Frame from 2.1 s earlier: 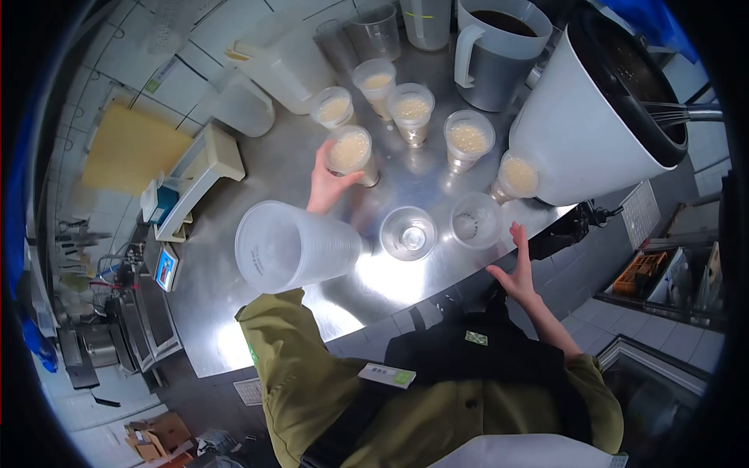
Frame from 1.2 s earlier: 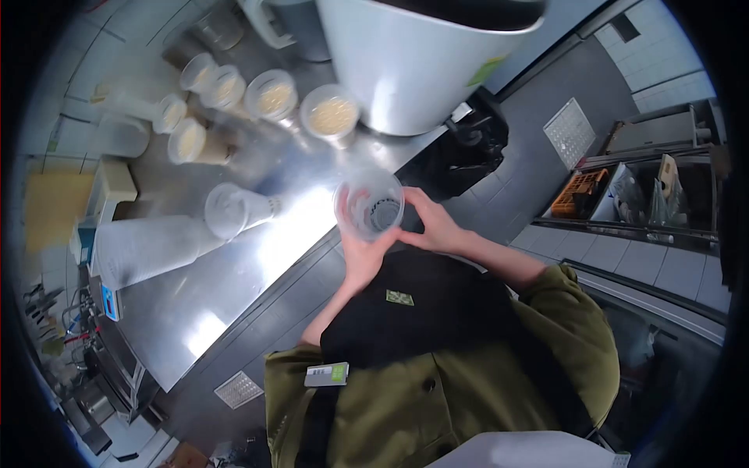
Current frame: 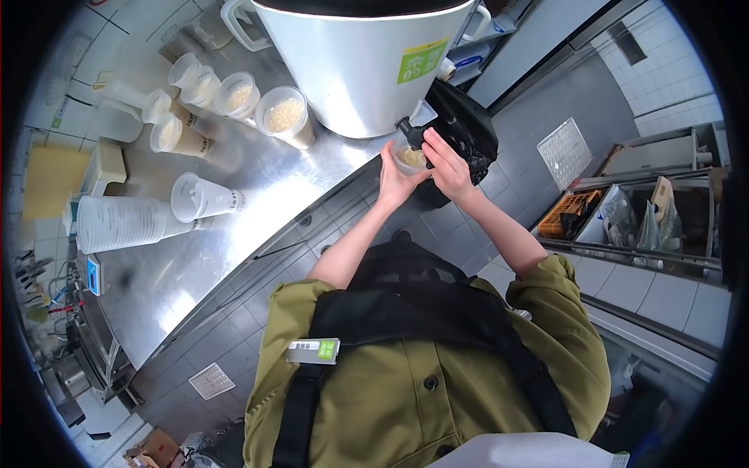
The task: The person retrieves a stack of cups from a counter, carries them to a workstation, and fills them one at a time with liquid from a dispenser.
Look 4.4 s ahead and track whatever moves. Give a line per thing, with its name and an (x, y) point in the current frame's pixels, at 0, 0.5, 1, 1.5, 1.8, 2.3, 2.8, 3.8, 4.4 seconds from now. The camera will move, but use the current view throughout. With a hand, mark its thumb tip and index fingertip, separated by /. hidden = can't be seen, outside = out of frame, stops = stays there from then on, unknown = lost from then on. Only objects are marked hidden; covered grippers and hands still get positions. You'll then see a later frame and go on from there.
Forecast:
clear plastic cup: (408, 157) (410, 155) (408, 155) (408, 157) (408, 157) (410, 157) (410, 155) (415, 155) (359, 207)
left hand: (428, 174)/(391, 142) (428, 176)/(391, 141) (427, 173)/(390, 141) (427, 173)/(390, 141) (425, 173)/(390, 140) (424, 173)/(390, 137) (424, 174)/(392, 138) (425, 176)/(396, 139) (370, 233)/(338, 194)
right hand: (435, 157)/(426, 144) (434, 159)/(425, 144) (435, 158)/(425, 143) (432, 156)/(425, 143) (435, 159)/(424, 143) (435, 158)/(425, 143) (435, 158)/(425, 143) (427, 132)/(422, 121) (409, 191)/(404, 186)

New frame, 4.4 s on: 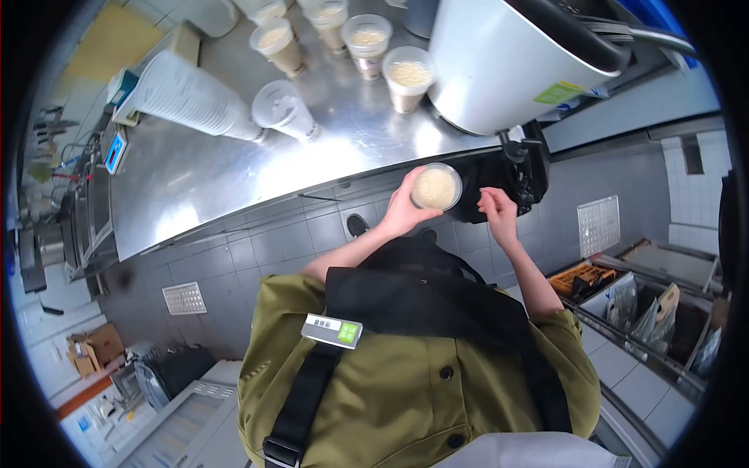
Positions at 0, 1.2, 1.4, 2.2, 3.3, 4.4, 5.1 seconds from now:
clear plastic cup: (435, 188) (299, 59) stops
clear plastic cup: (283, 110) (433, 188) (438, 180) (509, 167) (505, 165) stops
left hand: (439, 215)/(424, 167) (320, 69)/(275, 57) (365, 147)/(315, 103) (509, 191)/(495, 141) stops
right hand: (483, 194)/(481, 188) (414, 215)/(435, 182) (415, 213)/(440, 175) (522, 165)/(521, 155) (522, 179)/(519, 162) stops

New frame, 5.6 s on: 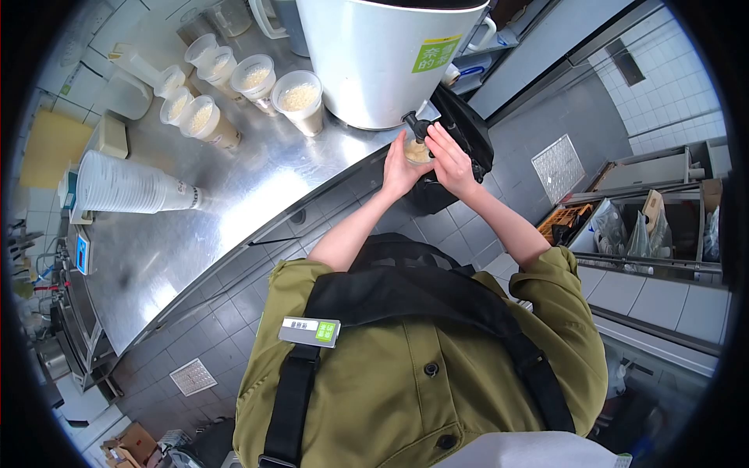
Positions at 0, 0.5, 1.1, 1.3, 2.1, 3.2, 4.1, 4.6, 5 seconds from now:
clear plastic cup: (417, 150) (417, 149) (420, 149) (423, 148) (319, 178) (244, 130) stops
stack of clear plastic cups: (132, 186) (132, 186) (132, 186) (132, 186) (132, 186) (114, 180) (142, 152) (157, 184) (157, 184)
clear plastic cup: hidden hidden hidden hidden hidden hidden (185, 228) (185, 259) (202, 259)
clear plastic cup: hidden hidden hidden hidden hidden hidden (197, 208) (193, 244) (207, 195)
left hand: (433, 165)/(401, 130) (434, 165)/(402, 130) (436, 166)/(404, 129) (436, 168)/(407, 128) (337, 203)/(286, 160) (158, 185)/(117, 213) (206, 241)/(158, 228) (199, 261)/(161, 261) (221, 272)/(173, 244)
right hand: (441, 155)/(429, 138) (441, 154)/(429, 137) (442, 149)/(430, 135) (435, 128)/(426, 114) (425, 189)/(419, 186) (93, 209)/(76, 143) (127, 166)/(142, 92) (161, 209)/(161, 142) (190, 227)/(179, 173)

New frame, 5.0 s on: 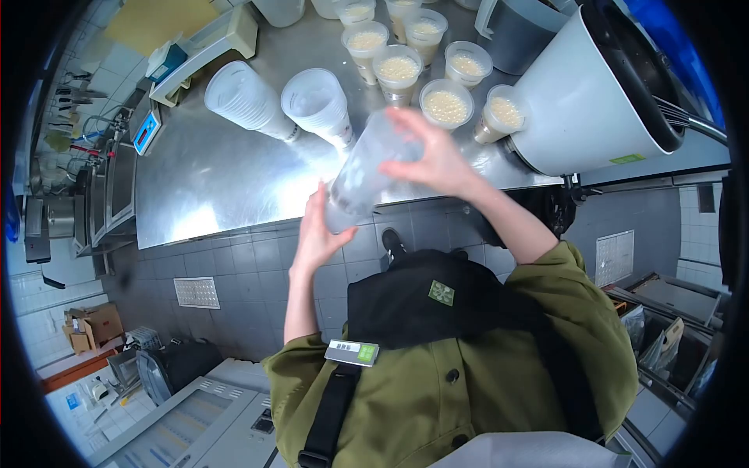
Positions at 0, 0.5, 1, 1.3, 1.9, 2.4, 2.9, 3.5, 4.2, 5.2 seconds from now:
clear plastic cup: (343, 211) (337, 213) (540, 225) (555, 203) stops
left hand: (354, 232)/(317, 179) (354, 244)/(306, 193) (538, 245)/(543, 198) (556, 228)/(555, 182) (557, 225)/(558, 179) (558, 223)/(555, 183) stops
right hand: (384, 181)/(386, 116) (376, 189)/(372, 117) (587, 202)/(596, 177) (582, 213)/(585, 202) stops

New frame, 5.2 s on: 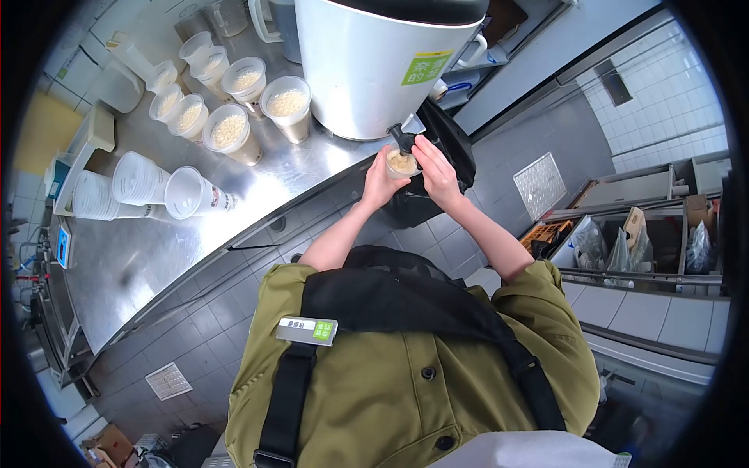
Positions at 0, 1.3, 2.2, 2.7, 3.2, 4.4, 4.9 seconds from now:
clear plastic cup: (401, 164) (375, 198) (93, 236) (130, 119) (138, 111) stops
clear plastic cup: (195, 193) (195, 193) (210, 191) (222, 206) (206, 205) (404, 157) (398, 159)
left hand: (408, 181)/(387, 145) (378, 220)/(360, 180) (107, 238)/(88, 240) (136, 131)/(124, 117) (118, 235)/(117, 227) (415, 180)/(390, 142) (410, 180)/(382, 143)
right hand: (424, 163)/(416, 147) (446, 174)/(443, 164) (234, 233)/(238, 189) (239, 232)/(240, 193) (220, 224)/(222, 194) (428, 165)/(421, 151) (427, 170)/(420, 154)

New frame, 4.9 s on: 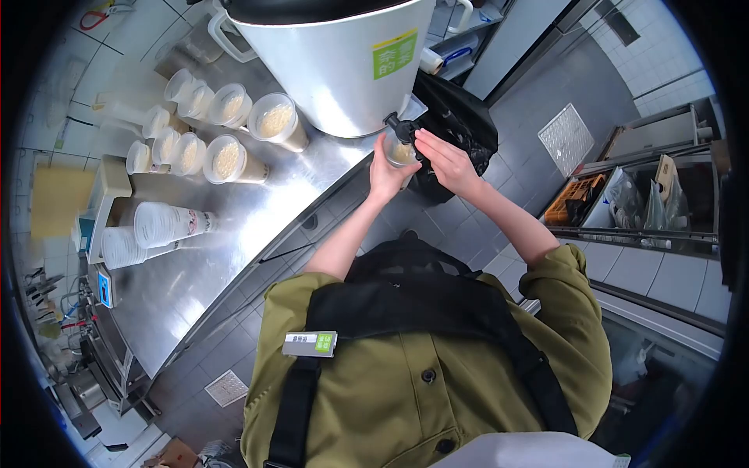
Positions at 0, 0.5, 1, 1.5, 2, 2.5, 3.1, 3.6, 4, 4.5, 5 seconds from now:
clear plastic cup: (399, 150) (402, 150) (402, 151) (400, 151) (399, 150) (402, 151) (401, 149) (402, 150) (403, 150) (405, 150) (388, 179)
right hand: (430, 157)/(418, 142) (430, 155)/(419, 143) (430, 156)/(419, 143) (431, 155)/(419, 142) (432, 154)/(418, 143) (432, 154)/(419, 143) (435, 153)/(419, 142) (433, 152)/(419, 141) (431, 150)/(420, 141) (430, 138)/(415, 128) (460, 135)/(455, 126)

